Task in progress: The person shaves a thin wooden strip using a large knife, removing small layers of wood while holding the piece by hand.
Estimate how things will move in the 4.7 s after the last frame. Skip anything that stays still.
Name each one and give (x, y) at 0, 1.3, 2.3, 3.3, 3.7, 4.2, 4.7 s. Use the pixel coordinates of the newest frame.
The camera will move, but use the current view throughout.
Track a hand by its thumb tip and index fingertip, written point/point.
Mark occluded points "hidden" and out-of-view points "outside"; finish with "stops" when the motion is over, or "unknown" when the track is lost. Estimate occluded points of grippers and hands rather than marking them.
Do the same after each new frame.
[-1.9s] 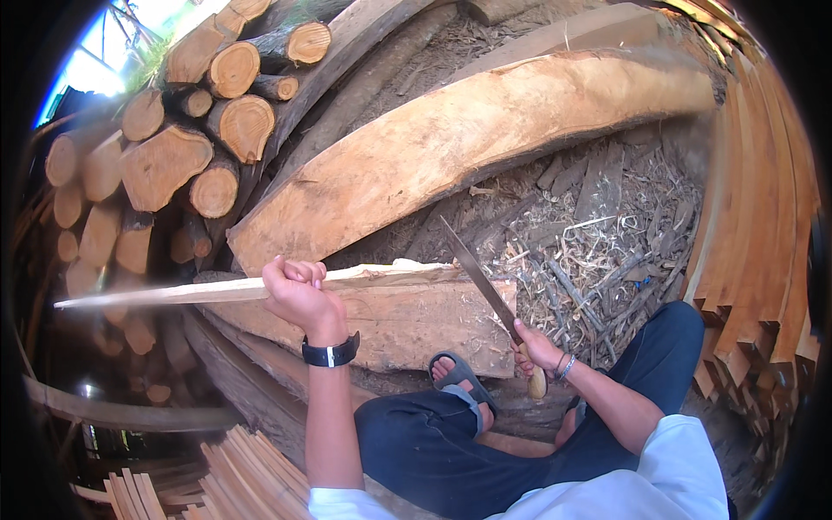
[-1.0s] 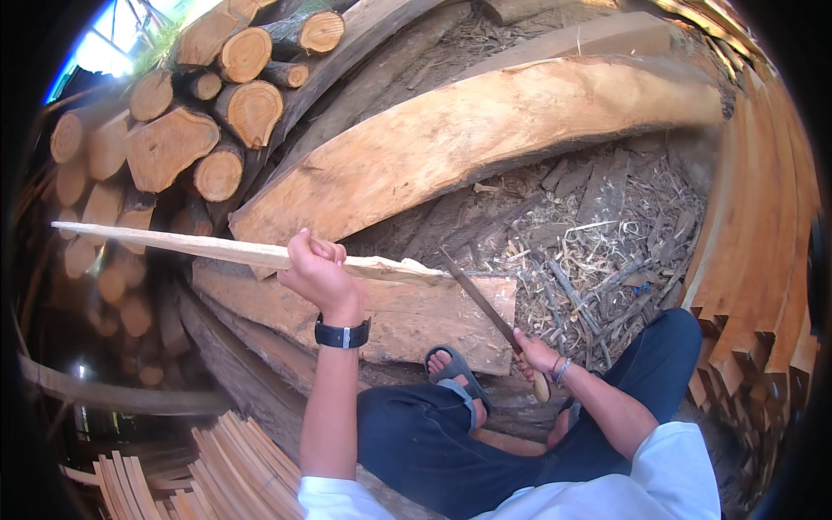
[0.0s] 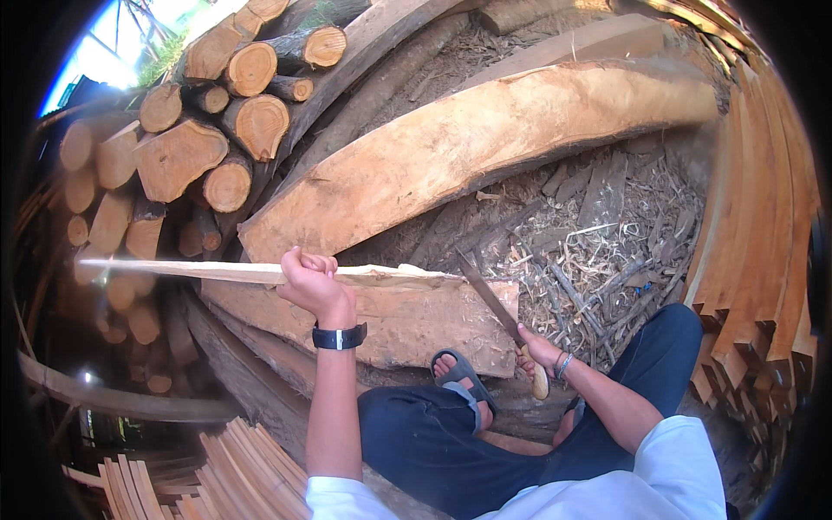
thin pale wooden strip: (325, 274) (338, 269) (327, 296) (332, 286) stops
large knife with wooden handle: (499, 309) (475, 296) (467, 306) (468, 301) (479, 303) (465, 303) (483, 308)
left hand: (292, 248)/(304, 272) (301, 241)/(313, 266) (277, 278)/(294, 303) (285, 267)/(299, 297) stops
right hand: (520, 326)/(521, 354) (508, 333)/(519, 357) (492, 345)/(502, 366) (500, 334)/(510, 359) stops

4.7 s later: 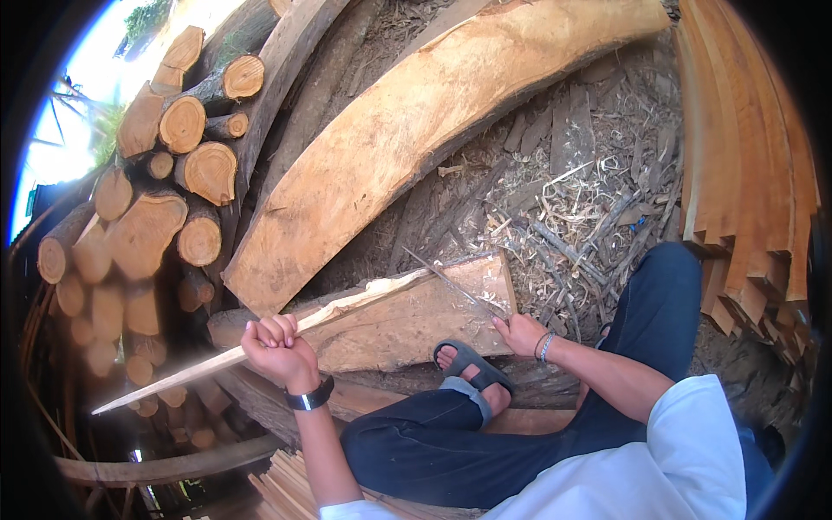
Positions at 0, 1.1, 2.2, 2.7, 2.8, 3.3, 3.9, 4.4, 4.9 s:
large knife with wooden handle: (465, 294) (455, 294) (470, 291) (450, 301) (443, 299) (459, 294) (441, 301) (424, 303) (412, 307)
right hand: (493, 319)/(513, 336) (489, 324)/(508, 341) (492, 320)/(513, 336) (486, 327)/(509, 343) (487, 325)/(508, 342) (491, 321)/(509, 338) (483, 331)/(502, 341) (474, 335)/(490, 346) (472, 336)/(488, 347)

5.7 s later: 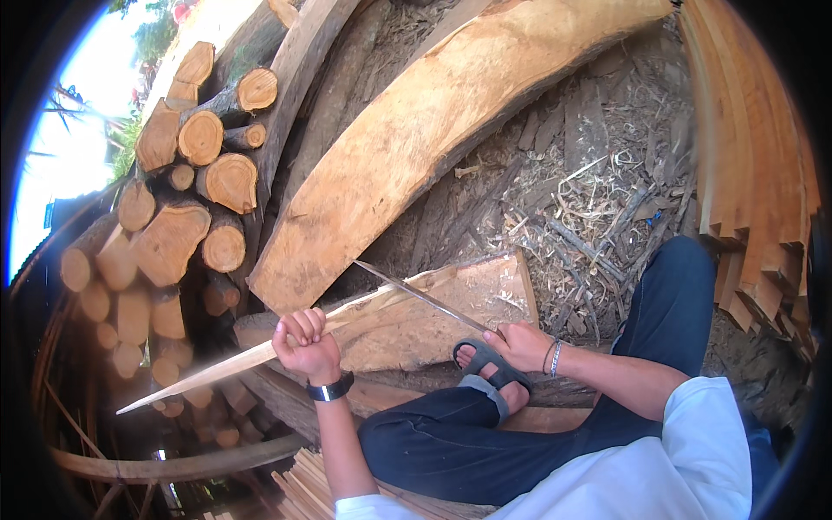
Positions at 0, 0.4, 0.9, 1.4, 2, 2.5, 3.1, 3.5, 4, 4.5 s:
large knife with wooden handle: (439, 305) (438, 302) (441, 302) (444, 302) (440, 299) (443, 299) (449, 301) (455, 299) (428, 313) (423, 312)

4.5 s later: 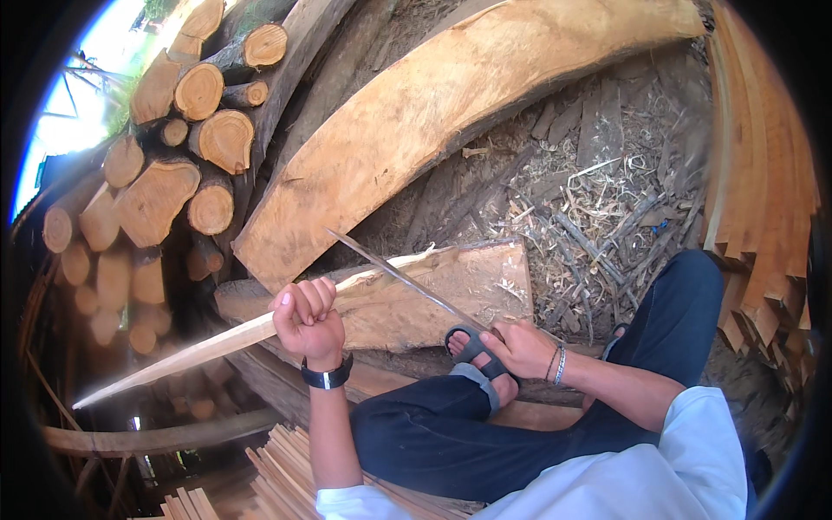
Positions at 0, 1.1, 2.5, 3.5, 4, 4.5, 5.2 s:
thin pale wooden strip: (309, 305) (295, 321) (308, 319) (303, 301) (290, 295) (301, 276) (289, 293)
large knife with wooden handle: (426, 292) (401, 301) (483, 280) (509, 277) stops
left hand: (283, 290)/(303, 320) (179, 344)/(229, 360) (185, 351)/(230, 374) (206, 312)/(237, 316) (249, 290)/(266, 284) (300, 272)/(294, 265) (273, 281)/(287, 292)
right hand: (485, 334)/(503, 342) (479, 339)/(500, 344) (505, 317)/(525, 335) (521, 328)/(535, 324) stops

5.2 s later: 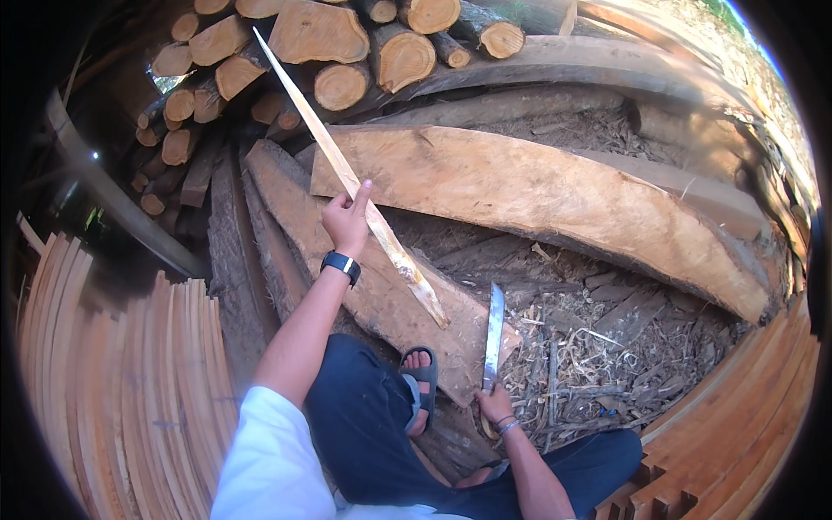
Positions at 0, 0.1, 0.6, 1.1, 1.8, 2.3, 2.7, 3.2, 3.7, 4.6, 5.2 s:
thin pale wooden strip: (365, 205) (369, 211) (380, 230) (385, 236) (388, 241) (389, 242) (387, 241) (379, 232) (370, 223) (385, 228) (392, 221)
large knife with wooden handle: (493, 348) (497, 346) (495, 346) (495, 348) (495, 347) (495, 346) (495, 346) (499, 347) (495, 327) (483, 328) (495, 346)
left hand: (368, 186)/(363, 204) (364, 184)/(367, 203) (369, 183)/(378, 204) (369, 188)/(378, 208) (374, 187)/(382, 209) (373, 187)/(380, 211) (366, 190)/(373, 212) (360, 187)/(370, 211) (353, 193)/(365, 218) (365, 182)/(370, 199) (367, 179)/(387, 200)
right hand: (477, 392)/(484, 392) (478, 392)/(487, 392) (479, 391)/(491, 390) (474, 391)/(491, 392) (478, 392)/(492, 392) (478, 392)/(492, 392) (479, 393)/(492, 391) (485, 389)/(497, 390) (475, 382)/(482, 386) (459, 385)/(461, 387) (477, 377)/(472, 395)

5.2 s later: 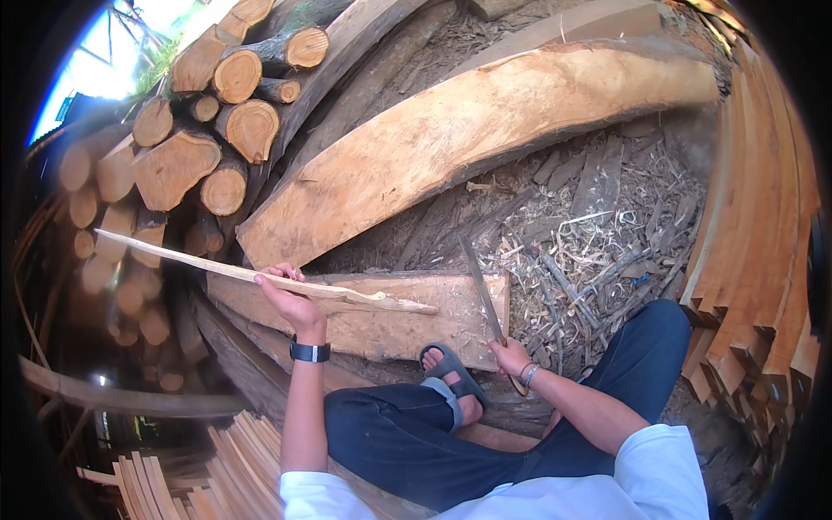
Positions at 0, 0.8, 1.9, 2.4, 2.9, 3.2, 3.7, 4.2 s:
thin pale wooden strip: (296, 287) (291, 288) (303, 308) (302, 298) (309, 298) stops
large knife with wooden handle: (487, 302) (486, 295) (431, 304) (429, 300) (439, 295) stops
left hand: (254, 275)/(282, 275) (250, 263)/(271, 292) (255, 294)/(272, 317) (260, 276)/(282, 300) (262, 274)/(291, 310) stops
right hand: (490, 340)/(498, 356) (487, 334)/(500, 355) (469, 344)/(489, 368) (472, 337)/(489, 364) stops

